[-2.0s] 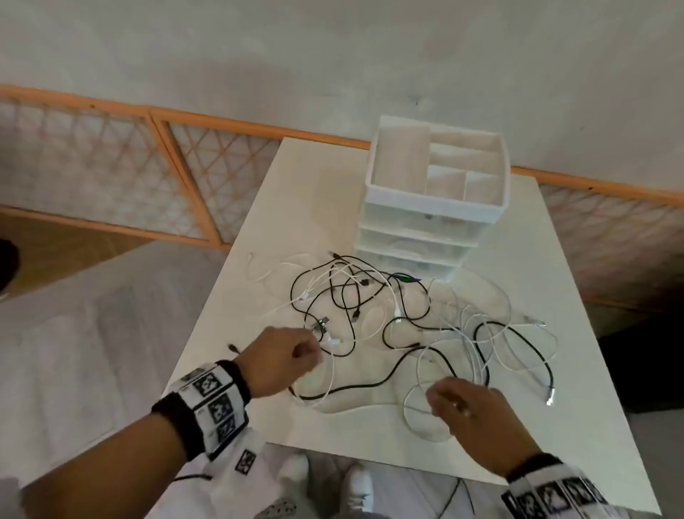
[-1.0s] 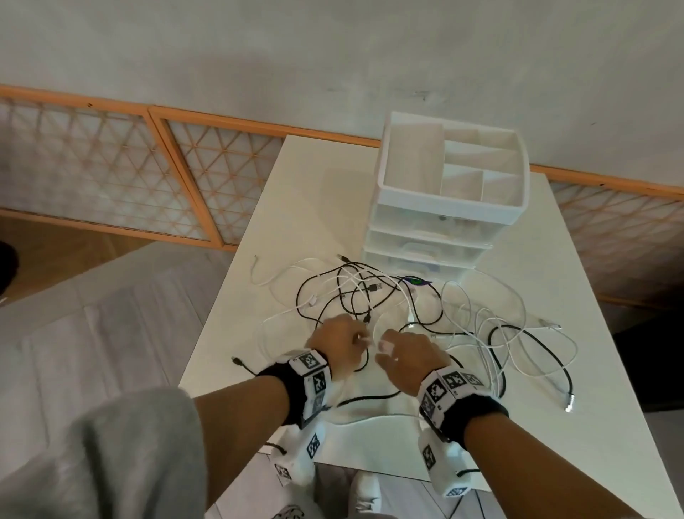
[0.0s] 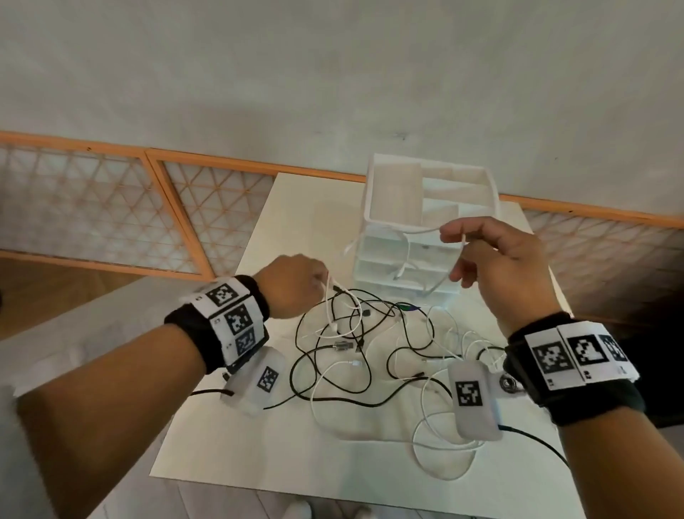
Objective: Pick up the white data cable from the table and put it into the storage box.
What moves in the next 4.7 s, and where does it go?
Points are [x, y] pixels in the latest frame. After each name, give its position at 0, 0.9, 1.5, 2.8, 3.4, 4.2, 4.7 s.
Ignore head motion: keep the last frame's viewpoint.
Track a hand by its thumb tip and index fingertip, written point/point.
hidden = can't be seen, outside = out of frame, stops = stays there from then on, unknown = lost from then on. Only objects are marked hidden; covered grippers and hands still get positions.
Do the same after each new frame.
white data cable: [401, 238] [452, 242] [365, 354] [332, 412] [354, 246] [534, 279] [468, 302]
left hand: [317, 283]/[327, 285] [473, 265]/[463, 243] [379, 286]/[384, 308] [338, 329]/[344, 338] [349, 302]/[342, 332] [329, 260]/[324, 278] [313, 256]/[312, 274]
right hand: [467, 246]/[445, 235] [496, 201]/[496, 183] [487, 275]/[494, 228] [348, 443]/[351, 424] [413, 234]/[409, 235] [571, 202]/[559, 197] [510, 251]/[484, 224]

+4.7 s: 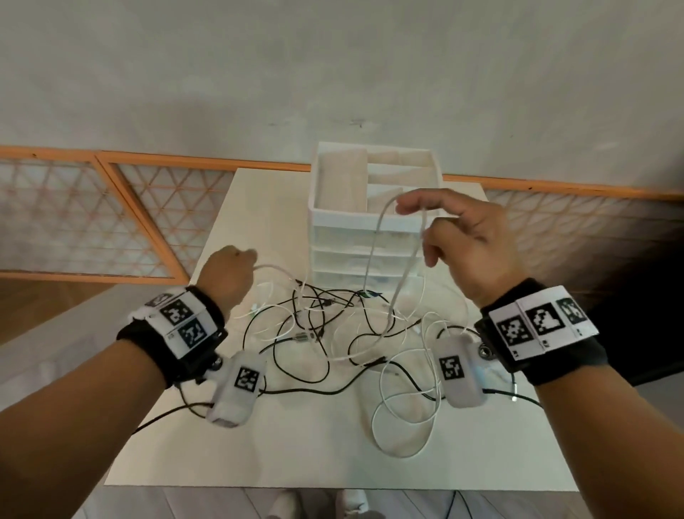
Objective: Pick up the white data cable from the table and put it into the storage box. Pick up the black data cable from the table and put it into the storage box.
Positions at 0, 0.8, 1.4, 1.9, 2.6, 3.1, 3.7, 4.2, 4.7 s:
white data cable: [401, 284] [376, 262] [409, 242] [417, 265] [357, 274] [408, 294] [418, 276] [408, 273] [354, 295]
thick black data cable: [369, 366] [369, 366] [369, 366] [369, 366] [369, 366] [369, 366] [369, 366] [326, 344] [386, 207]
left hand: [254, 249]/[254, 268] [350, 247]/[349, 266] [293, 312]/[289, 333] [292, 288]/[296, 310] [336, 273]/[334, 307] [285, 332]/[283, 355] [316, 357]/[297, 375] [292, 322]/[297, 335] [316, 288]/[306, 316]
right hand: [432, 230]/[404, 204] [410, 196]/[406, 174] [491, 143]/[496, 121] [468, 192]/[482, 166] [351, 293]/[359, 265] [460, 266]/[454, 242] [363, 324]/[366, 300] [332, 341]/[329, 343] [402, 197]/[394, 191]

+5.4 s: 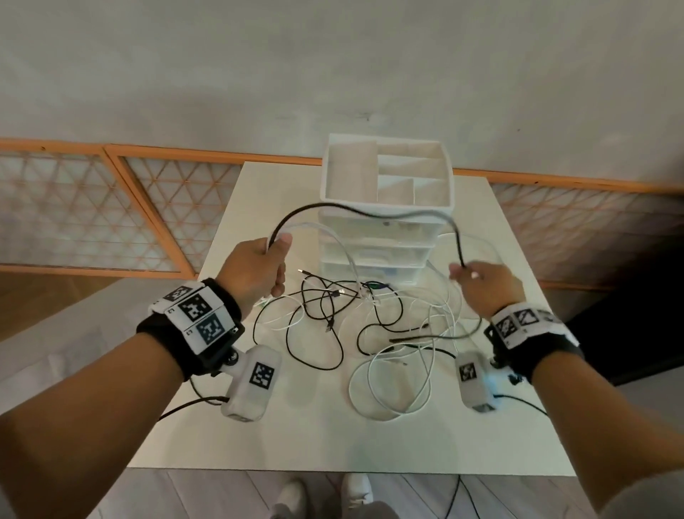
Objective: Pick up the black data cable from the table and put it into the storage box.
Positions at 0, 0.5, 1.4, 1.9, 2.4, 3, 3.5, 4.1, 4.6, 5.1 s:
white data cable: [340, 244] [339, 247] [382, 265] [392, 302] [380, 298] [357, 290] [384, 243] [387, 243] [401, 284] [385, 291]
thick black data cable: [379, 216] [396, 174] [362, 205] [457, 204] [444, 184] [437, 166] [432, 215] [379, 253] [401, 278] [403, 299]
white data cable: hidden hidden hidden hidden hidden hidden hidden hidden [393, 349] [357, 349]
left hand: [288, 232]/[282, 261] [297, 234]/[304, 253] [379, 206]/[391, 214] [355, 276]/[355, 295] [341, 292]/[342, 308] [299, 255]/[294, 282] [332, 221]/[334, 246] [344, 229]/[355, 249] [302, 316]/[305, 327] [326, 297]/[315, 316]
right hand: [449, 265]/[450, 277] [462, 217]/[450, 241] [413, 166]/[405, 191] [543, 101]/[518, 101] [501, 80]/[501, 64] [484, 127]/[511, 100] [510, 150]/[508, 132] [392, 262]/[401, 226] [428, 279]/[431, 252] [358, 323]/[367, 329]

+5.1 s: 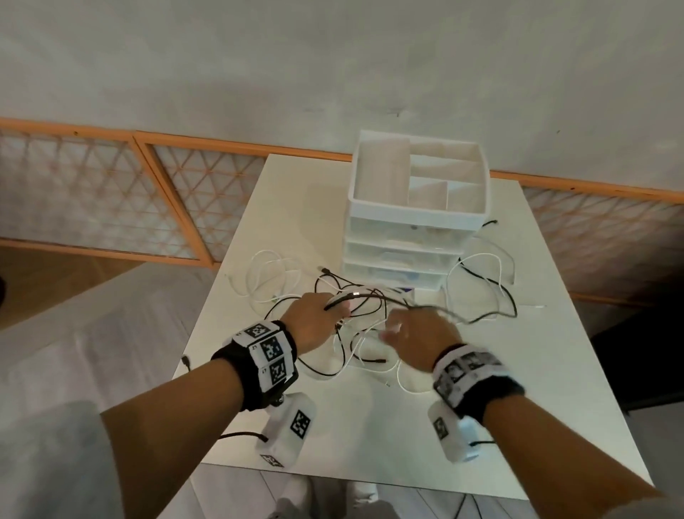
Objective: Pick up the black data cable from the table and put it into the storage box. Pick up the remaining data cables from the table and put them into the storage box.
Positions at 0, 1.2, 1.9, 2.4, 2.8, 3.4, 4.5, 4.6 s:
white data cable: [411, 300] [464, 252] [408, 302] [466, 270] [425, 313] [438, 289] [415, 317] [414, 313]
thick black data cable: [427, 308] [432, 225] [453, 311] [472, 276] [439, 319] [441, 282] [415, 314] [414, 309]
white data cable: [379, 358] [464, 222] [477, 231] [458, 236] [476, 243] [441, 240] hidden hidden
left hand: [348, 302]/[337, 321] [410, 240]/[416, 258] [359, 280]/[364, 296] [420, 251]/[426, 268] [380, 292]/[385, 307] [372, 268]/[374, 291] [409, 288]/[394, 323] [400, 278]/[388, 309]
right hand: [379, 331]/[389, 337] [456, 210]/[479, 219] [534, 228]/[538, 192] [473, 215]/[474, 215] [536, 188]/[528, 191] [439, 305]/[459, 260] [393, 313]/[386, 317] [390, 313]/[396, 321]

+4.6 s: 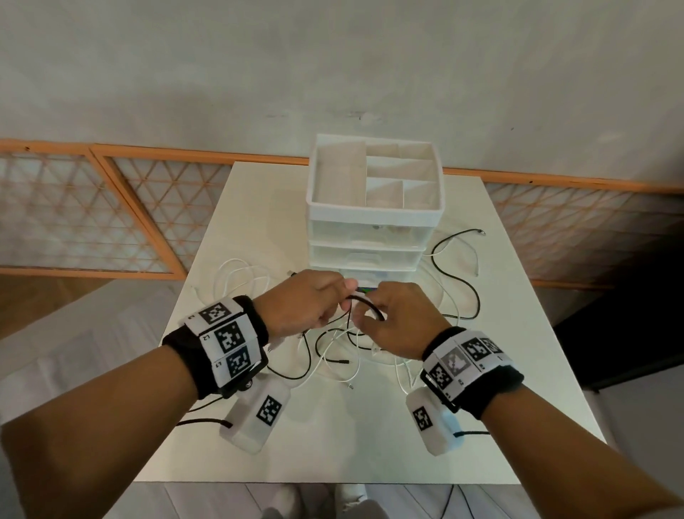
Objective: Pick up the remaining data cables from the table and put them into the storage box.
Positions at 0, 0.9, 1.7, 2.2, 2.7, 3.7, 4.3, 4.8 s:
white data cable: [372, 310] [406, 303] [378, 310] [357, 307] [381, 256] [370, 272] [375, 281] [392, 277]
thick black data cable: [372, 306] [411, 294] [388, 297] [389, 290] [371, 225] [380, 270] [377, 279] [403, 271]
white data cable: hidden hidden [414, 383] [399, 315] [375, 213] [361, 272] [362, 267] hidden
left hand: [355, 277]/[345, 308] [334, 335]/[323, 354] [324, 332]/[327, 352] [305, 279]/[298, 303] [347, 224]/[351, 238] [357, 257]/[355, 275] [358, 269]/[357, 289] [311, 317]/[293, 338]
right hand: [351, 312]/[357, 320] [460, 275]/[457, 276] [409, 293]/[409, 275] [426, 284]/[417, 286] [385, 223]/[391, 242] [372, 278]/[370, 261] [357, 302]/[364, 279] [466, 235]/[469, 230]

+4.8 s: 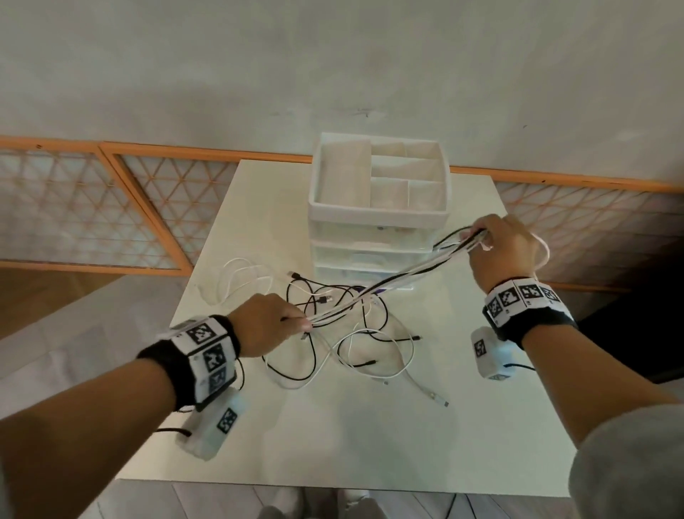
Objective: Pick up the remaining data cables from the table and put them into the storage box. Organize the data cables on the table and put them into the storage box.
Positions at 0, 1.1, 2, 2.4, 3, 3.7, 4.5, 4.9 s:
white data cable: [395, 280] [381, 328] [348, 305] [374, 280] [361, 290] [350, 299] [338, 292] [337, 313]
thick black data cable: [406, 274] [411, 297] [380, 286] [379, 252] [389, 271] [394, 279] [356, 278] [356, 299]
white data cable: [385, 358] [355, 347] [339, 253] [337, 229] [369, 224] [422, 147] hidden hidden
left hand: [312, 320]/[293, 341] [303, 298]/[295, 316] [268, 270]/[269, 278] [321, 246]/[331, 256] [296, 234]/[293, 264] [314, 270]/[303, 285] [320, 260]/[321, 290] [269, 333]/[270, 341]
right hand: [473, 238]/[476, 233] [359, 354]/[357, 358] [393, 251]/[384, 247] [373, 220]/[368, 216] [423, 242]/[422, 235] [505, 131]/[500, 161] [347, 304]/[360, 253] [398, 298]/[402, 287]

